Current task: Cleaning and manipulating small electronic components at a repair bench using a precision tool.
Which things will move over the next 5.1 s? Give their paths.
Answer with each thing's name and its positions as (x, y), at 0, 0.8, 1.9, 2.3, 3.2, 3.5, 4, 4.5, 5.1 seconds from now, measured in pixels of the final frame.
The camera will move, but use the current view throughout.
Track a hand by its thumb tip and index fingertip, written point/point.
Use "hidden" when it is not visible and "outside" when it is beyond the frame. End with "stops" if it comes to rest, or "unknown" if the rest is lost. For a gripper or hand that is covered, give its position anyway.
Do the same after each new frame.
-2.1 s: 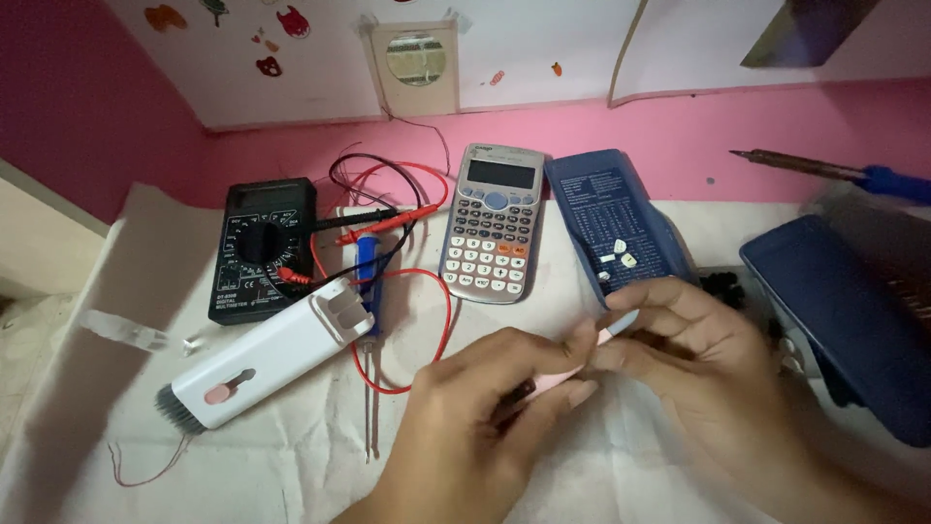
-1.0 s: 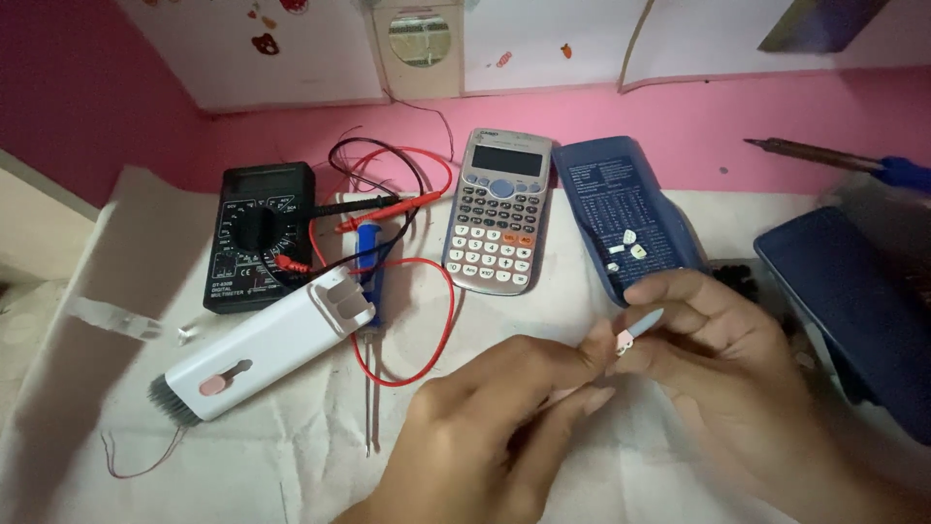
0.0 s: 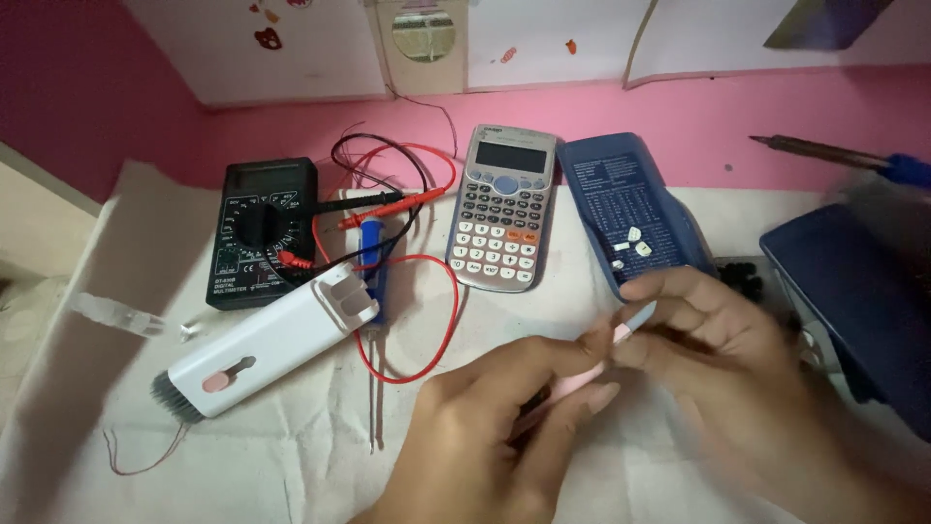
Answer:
pink cleaning pen with grey tip: (585, 373) (583, 369) (600, 378) (594, 366) (593, 361) (606, 380) (600, 370) (466, 260) (488, 270)
white calculator key: (621, 335) (618, 352) (640, 352) (638, 345) (640, 349) (641, 347) (642, 344) (640, 315) (639, 279)
left hand: (608, 394)/(602, 365) (612, 391)/(609, 362) (629, 403)/(623, 370) (628, 397)/(615, 380) (617, 389)/(616, 362) (633, 408)/(634, 380) (629, 397)/(611, 387) (486, 274)/(475, 263) (511, 294)/(498, 259)
right hand: (624, 347)/(625, 300) (622, 360)/(624, 308) (639, 368)/(630, 334) (646, 365)/(641, 310) (640, 370)/(633, 296) (633, 375)/(628, 295) (643, 369)/(645, 288) (700, 229)/(690, 224) (777, 353)/(741, 317)

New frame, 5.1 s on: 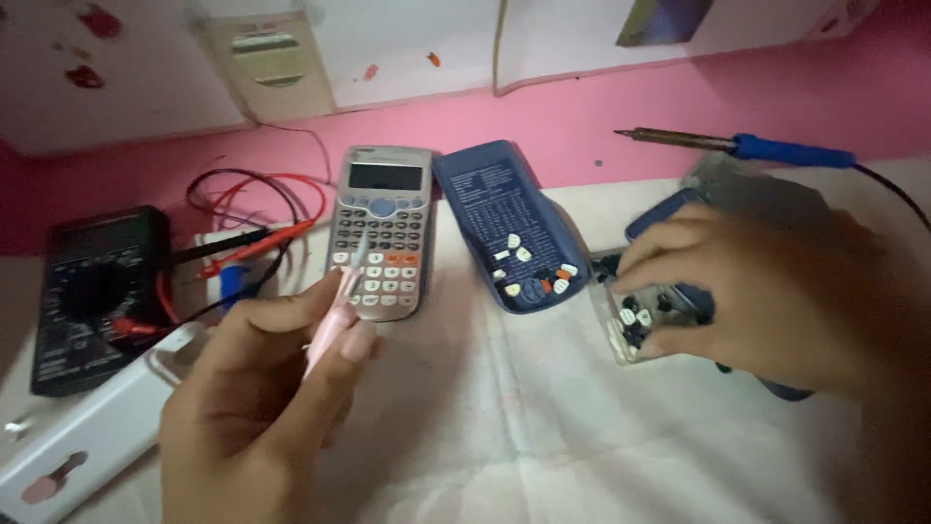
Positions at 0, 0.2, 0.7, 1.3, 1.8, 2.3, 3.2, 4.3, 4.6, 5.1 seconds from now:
pink cleaning pen with grey tip: (336, 317) (337, 317) (340, 320) (354, 322) (359, 328) (359, 340) (380, 354) (439, 414) stops
left hand: (363, 339)/(349, 301) (363, 340)/(345, 302) (370, 344)/(347, 306) (380, 348)/(361, 309) (386, 353)/(369, 311) (385, 360)/(363, 330) (404, 374)/(402, 325) (461, 434)/(462, 398) (466, 438)/(460, 405) (465, 441)/(460, 404)
right hand: (648, 338)/(617, 306) (645, 307)/(610, 294) (683, 330)/(673, 310) (661, 321)/(650, 354) (643, 332)/(629, 347) (626, 317)/(616, 318) (576, 304)/(557, 285) (506, 375)/(486, 354) (516, 374)/(509, 325) (512, 369)/(509, 299)

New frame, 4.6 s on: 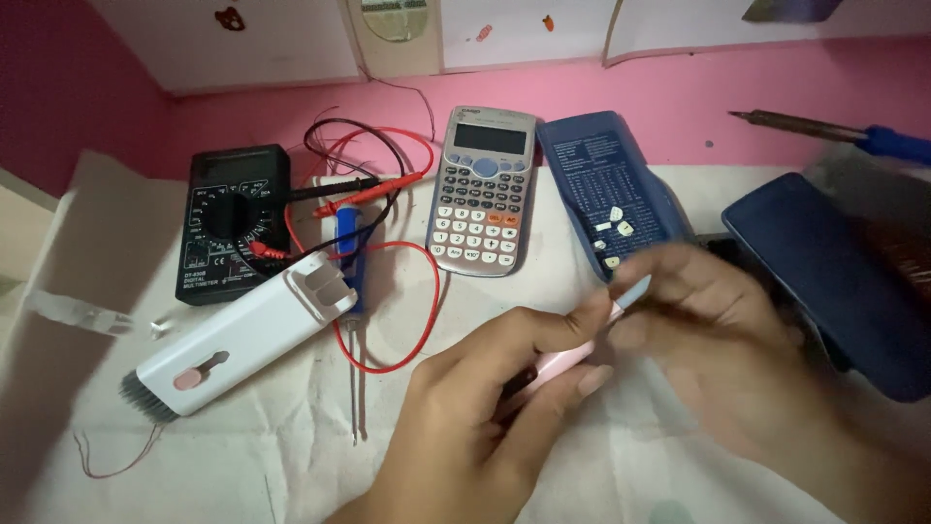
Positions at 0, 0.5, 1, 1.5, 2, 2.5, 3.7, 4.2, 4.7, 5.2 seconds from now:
left hand: (598, 379)/(594, 347) (599, 380)/(596, 345) (597, 378)/(591, 353) (596, 381)/(589, 355) (593, 380)/(584, 346) (590, 371)/(590, 331) (594, 357)/(598, 324) (598, 364)/(602, 334) (602, 369)/(608, 344) (598, 361)/(596, 339)
right hand: (618, 340)/(616, 291) (616, 334)/(619, 265) (614, 337)/(615, 256) (616, 338)/(616, 257) (625, 328)/(632, 246) (598, 342)/(601, 271) (604, 339)/(593, 270) (611, 344)/(601, 311) (603, 346)/(603, 335) (602, 344)/(590, 319)

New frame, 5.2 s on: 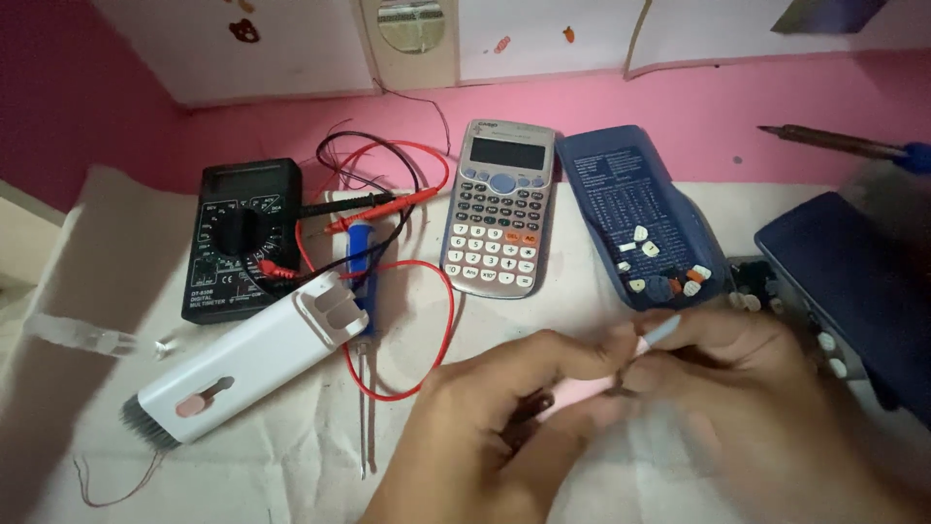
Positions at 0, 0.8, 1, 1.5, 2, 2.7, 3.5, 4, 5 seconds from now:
pink cleaning pen with grey tip: (596, 380) (590, 381) (594, 385) (564, 351) (602, 379) (604, 387) (601, 389) (608, 393) (602, 385)
left hand: (630, 405)/(627, 380) (619, 413)/(623, 379) (622, 415)/(631, 379) (595, 383)/(591, 345) (630, 407)/(630, 373) (628, 412)/(627, 386) (620, 406)/(626, 378) (629, 413)/(631, 390) (635, 416)/(631, 383)
right hand: (625, 374)/(612, 346) (624, 375)/(617, 309) (632, 374)/(623, 301) (645, 348)/(631, 317) (644, 354)/(618, 332) (643, 358)/(630, 335) (636, 361)/(641, 289) (634, 360)/(634, 279) (642, 356)/(643, 286)

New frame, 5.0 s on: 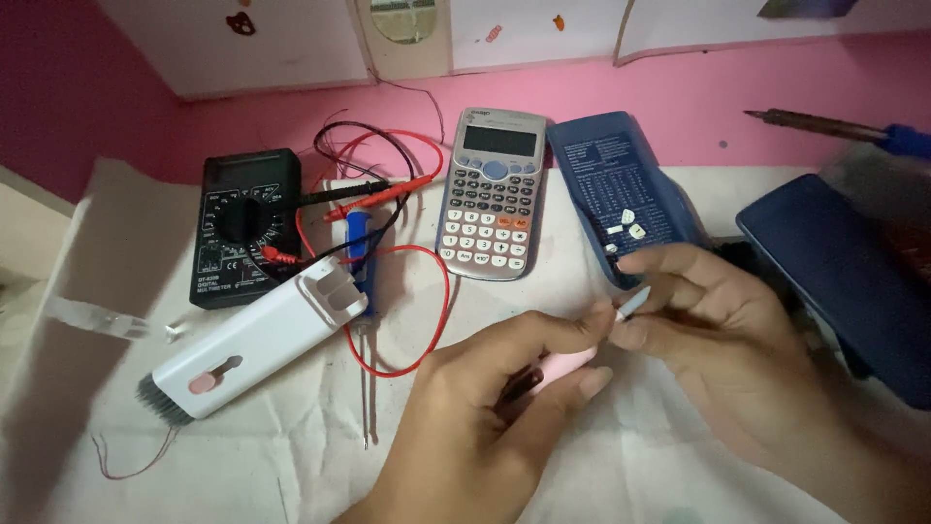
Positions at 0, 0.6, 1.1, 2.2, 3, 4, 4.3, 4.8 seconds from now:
pink cleaning pen with grey tip: (576, 354) (562, 340) (581, 354) (564, 339) (572, 350) stops
black calculator key: hidden hidden hidden (614, 311) (606, 329) (617, 319) (624, 317) (622, 313)
left hand: (606, 381)/(602, 351) (595, 365)/(594, 320) (611, 379)/(609, 348) (597, 364)/(595, 315) (614, 376)/(600, 355) (608, 378)/(608, 340) (607, 384)/(608, 342) (607, 377)/(603, 332)
right hand: (623, 333)/(624, 267) (630, 322)/(614, 311) (618, 334)/(610, 319) (629, 327)/(625, 300) (611, 339)/(603, 294) (620, 333)/(613, 281) (612, 343)/(603, 291) (619, 332)/(623, 314)

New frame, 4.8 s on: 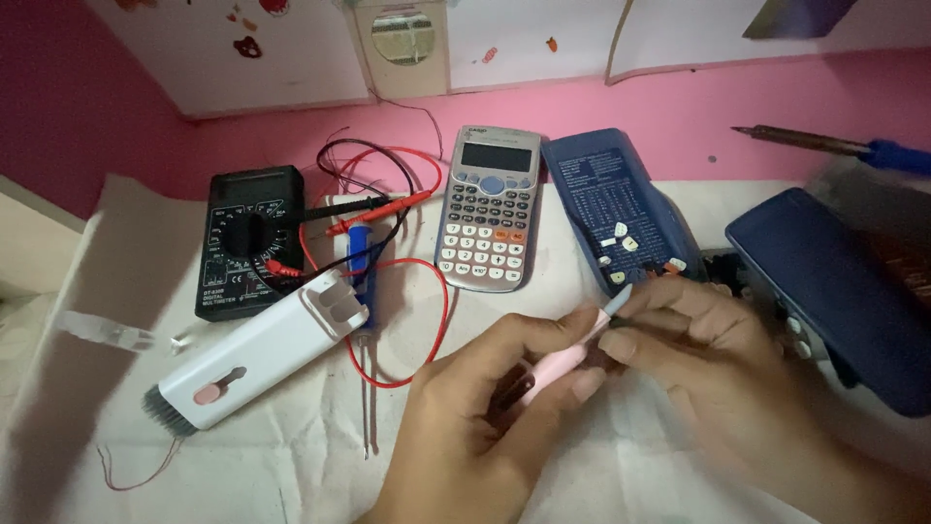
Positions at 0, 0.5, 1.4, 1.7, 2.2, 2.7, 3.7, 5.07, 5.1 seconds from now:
pink cleaning pen with grey tip: (566, 358) (574, 364) (570, 362) (546, 341) (482, 291) (484, 295) (477, 286) (482, 292) (483, 291)
left hand: (598, 385)/(595, 342) (605, 388)/(598, 357) (595, 382)/(596, 359) (578, 361)/(580, 316) (507, 309)/(507, 261) (506, 318)/(503, 267) (502, 301)/(494, 257) (507, 310)/(504, 266) (509, 311)/(506, 266)
right hand: (613, 342)/(616, 324) (618, 345)/(614, 301) (606, 359)/(621, 324) (632, 329)/(626, 293) (692, 219)/(672, 199) (727, 200)/(713, 190) (735, 271)/(712, 262) (738, 273)/(732, 273) (737, 272)/(731, 270)

